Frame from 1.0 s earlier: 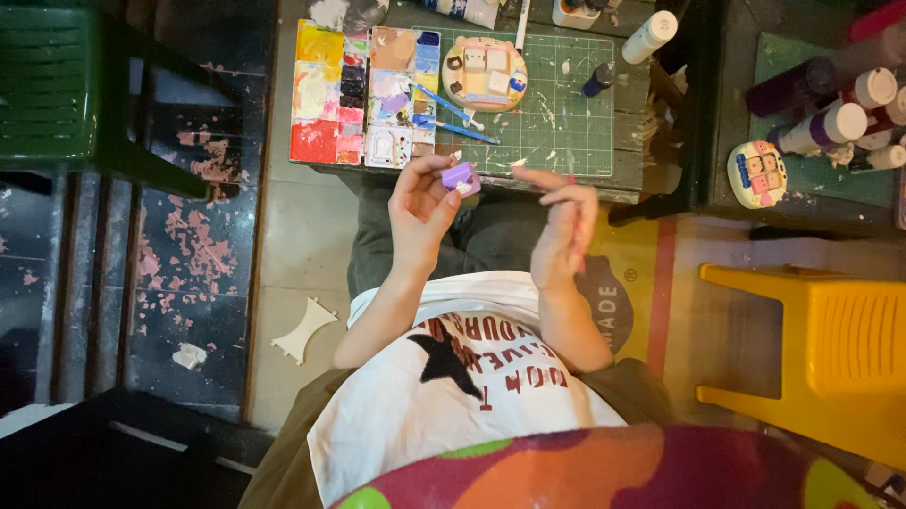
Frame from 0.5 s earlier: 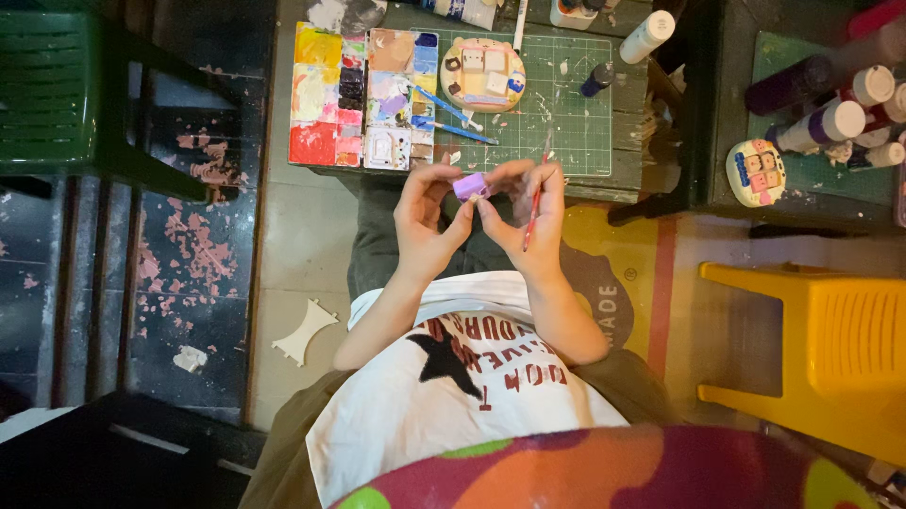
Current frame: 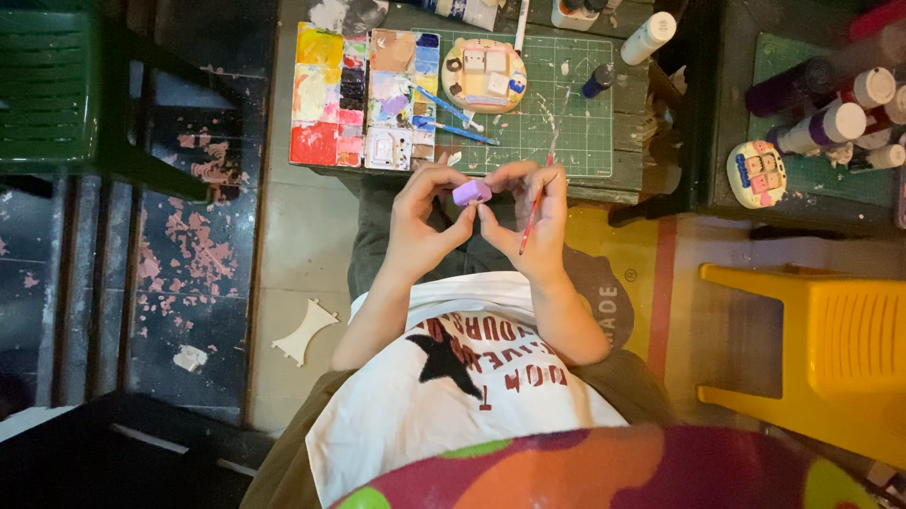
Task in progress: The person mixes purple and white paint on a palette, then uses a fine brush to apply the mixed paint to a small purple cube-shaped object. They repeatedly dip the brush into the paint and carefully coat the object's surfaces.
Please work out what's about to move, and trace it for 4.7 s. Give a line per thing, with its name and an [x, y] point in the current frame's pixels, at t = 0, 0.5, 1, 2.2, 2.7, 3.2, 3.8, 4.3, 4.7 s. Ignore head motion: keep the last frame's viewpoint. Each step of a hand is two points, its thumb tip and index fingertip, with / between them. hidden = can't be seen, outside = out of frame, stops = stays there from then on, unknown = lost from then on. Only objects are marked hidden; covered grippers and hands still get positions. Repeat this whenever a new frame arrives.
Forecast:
small purple cube: [471, 192] [463, 191] [462, 188] [462, 189] [460, 187] [400, 167] [358, 154] [345, 152] [348, 151]
fine red-handled paintbrush: [545, 175] [588, 215] [531, 247] [530, 256] [534, 250] [558, 174] [533, 109] [430, 111] [423, 110]
left hand: [473, 209]/[464, 181] [465, 200]/[456, 181] [461, 199]/[453, 178] [462, 198]/[453, 181] [461, 198]/[450, 180] [404, 175]/[389, 161] [362, 162]/[345, 150] [352, 161]/[335, 149] [354, 162]/[337, 150]
right hand: [478, 210]/[527, 192] [594, 218]/[580, 189] [533, 251]/[532, 249] [533, 251]/[534, 251] [530, 248]/[530, 249] [563, 176]/[561, 170] [530, 108]/[528, 107] [432, 114]/[433, 107] [423, 117]/[423, 109]

